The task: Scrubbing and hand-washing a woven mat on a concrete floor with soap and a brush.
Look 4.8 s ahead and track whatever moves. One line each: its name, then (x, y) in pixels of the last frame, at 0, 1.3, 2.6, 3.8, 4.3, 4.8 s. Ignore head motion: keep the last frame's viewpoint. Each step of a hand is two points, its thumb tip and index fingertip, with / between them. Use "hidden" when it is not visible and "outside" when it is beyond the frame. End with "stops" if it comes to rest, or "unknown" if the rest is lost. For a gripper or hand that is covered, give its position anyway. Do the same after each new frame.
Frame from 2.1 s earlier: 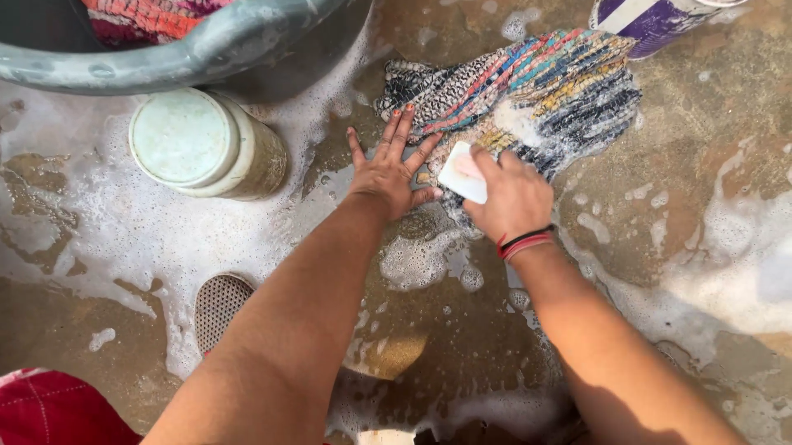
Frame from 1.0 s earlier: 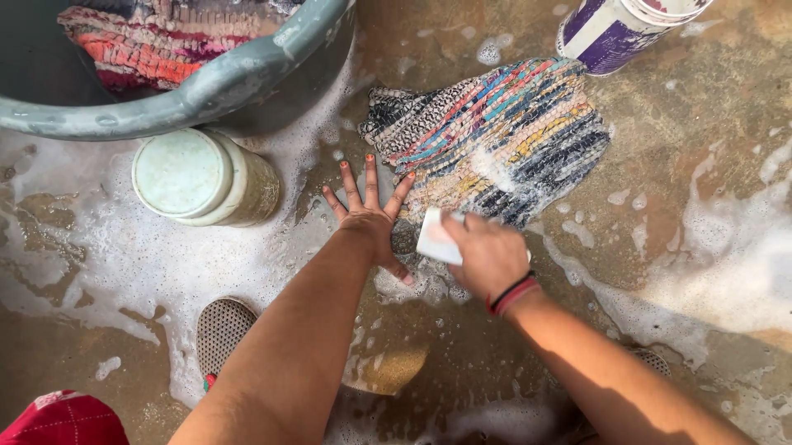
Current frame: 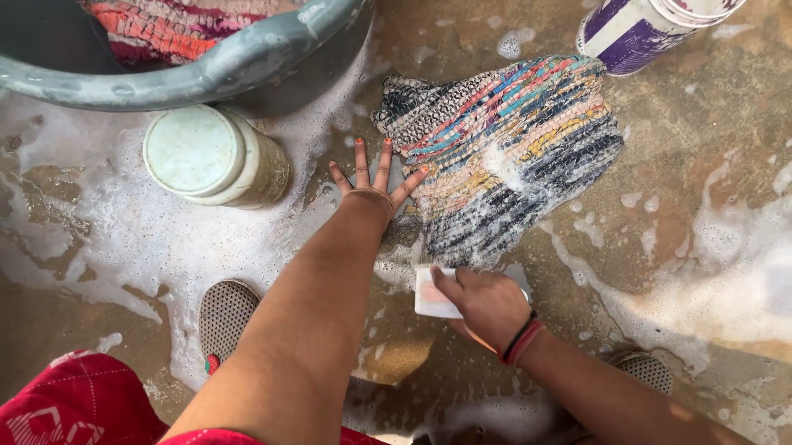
white scrub brush with pink handle: (445, 293) (432, 250) (465, 219) (614, 182) (586, 170) (590, 171)
multicolored striped woven mat: (497, 151) (494, 139) (505, 136) (495, 158) stops
left hand: (373, 234)/(424, 174) (384, 230)/(425, 167) (424, 232)/(425, 158) (432, 269)/(413, 172) stops
right hand: (448, 297)/(438, 256) (447, 270)/(438, 230) (452, 233)/(478, 183) (597, 193)/(638, 144) (564, 179)/(608, 129) (572, 180)/(613, 130)

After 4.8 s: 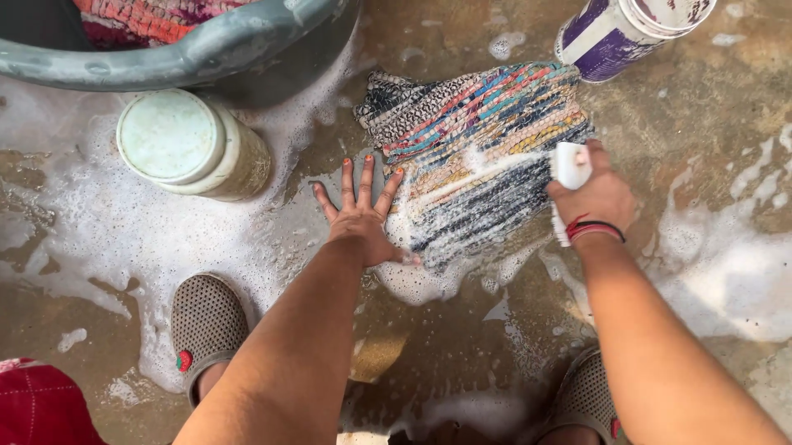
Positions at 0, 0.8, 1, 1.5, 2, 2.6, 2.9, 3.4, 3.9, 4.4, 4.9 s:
white scrub brush with pink handle: (568, 179) (463, 241) (544, 215) (524, 209) (517, 201) (418, 204) (531, 220) (527, 222) (471, 221) (464, 223) (470, 227)
multicolored striped woven mat: (480, 158) (476, 152) (477, 156) (478, 156) (478, 155) (481, 145) (481, 144) (478, 145) (474, 143) (478, 136) (479, 135)
left hand: (416, 269)/(398, 168) (410, 267)/(395, 168) (412, 267)/(394, 170) (397, 277)/(397, 170) (376, 281)/(401, 172) (380, 279)/(402, 170) (382, 281)/(407, 172) (381, 277)/(406, 172) stops
right hand: (551, 187)/(590, 140) (456, 262)/(472, 211) (525, 231)/(554, 188) (506, 228)/(538, 178) (497, 216)/(531, 165) (406, 208)/(450, 154) (516, 209)/(554, 191) (511, 213)/(553, 188) (453, 219)/(492, 185) (440, 226)/(476, 187) (453, 233)/(487, 192)

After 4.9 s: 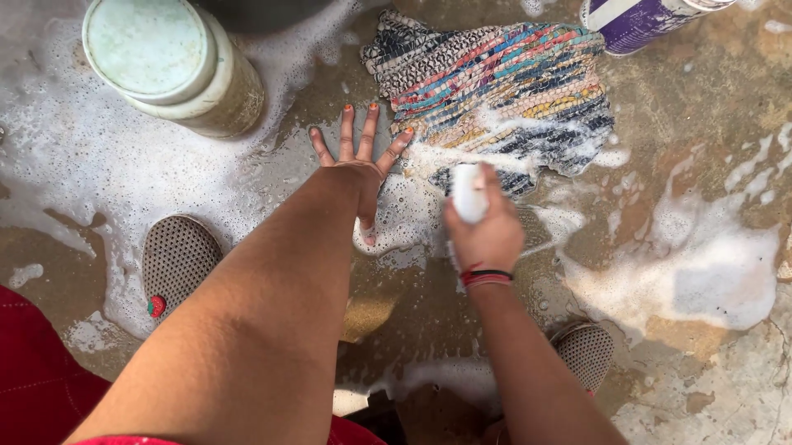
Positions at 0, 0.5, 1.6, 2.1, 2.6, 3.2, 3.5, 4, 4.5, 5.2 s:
white scrub brush with pink handle: (468, 200) (525, 186) (539, 167) (535, 165) (560, 159) (544, 165) (448, 192) (397, 202) (371, 209) (502, 186)
multicolored striped woven mat: (493, 104) (497, 106) (462, 147) (458, 146) (463, 144) (464, 143) (475, 142) (473, 141) (466, 142) (460, 137)
left hand: (371, 239)/(408, 133) (471, 170)/(405, 113) (369, 235)/(375, 123) (366, 237)/(376, 124) (367, 236)/(376, 124) (368, 234)/(376, 121) (368, 234)/(377, 121) (368, 232)/(379, 119) stops
right hand: (449, 205)/(490, 165) (510, 180)/(556, 152) (518, 178)/(557, 137) (511, 178)/(548, 136) (542, 167)/(571, 135) (529, 173)/(557, 136) (433, 207)/(453, 161) (389, 224)/(401, 172) (373, 228)/(387, 174) (483, 197)/(513, 155)

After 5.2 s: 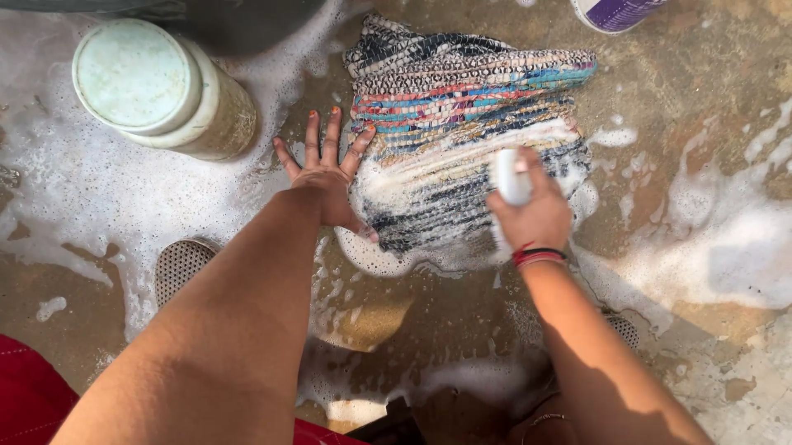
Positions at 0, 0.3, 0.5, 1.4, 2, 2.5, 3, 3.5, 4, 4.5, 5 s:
white scrub brush with pink handle: (511, 184) (372, 224) (463, 191) (369, 223) (374, 206) (391, 195) (445, 173) (533, 146) (559, 153) (515, 160) (465, 175)
right hand: (492, 197)/(520, 150) (376, 242)/(390, 182) (450, 205)/(471, 154) (378, 236)/(391, 179) (387, 220)/(399, 162) (378, 222)/(393, 161) (428, 189)/(458, 136) (513, 157)/(543, 111) (533, 159)/(567, 116) (499, 168)/(524, 125) (448, 188)/(473, 138)

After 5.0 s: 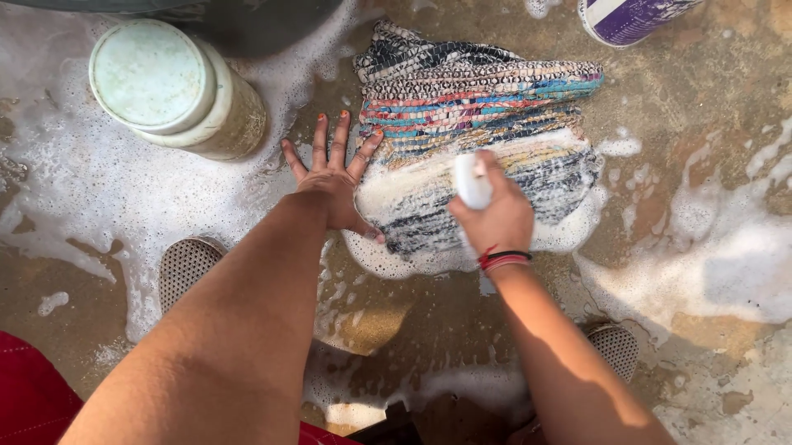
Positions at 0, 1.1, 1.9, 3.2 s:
white scrub brush with pink handle: (471, 188) (417, 222) (579, 175) (507, 211)
left hand: (379, 249)/(377, 134) (377, 246)/(377, 135) (380, 249)/(375, 136) (401, 210)/(382, 136)
right hand: (454, 200)/(480, 152) (408, 244)/(420, 191) (559, 179)/(594, 142) (682, 25)/(670, 40)

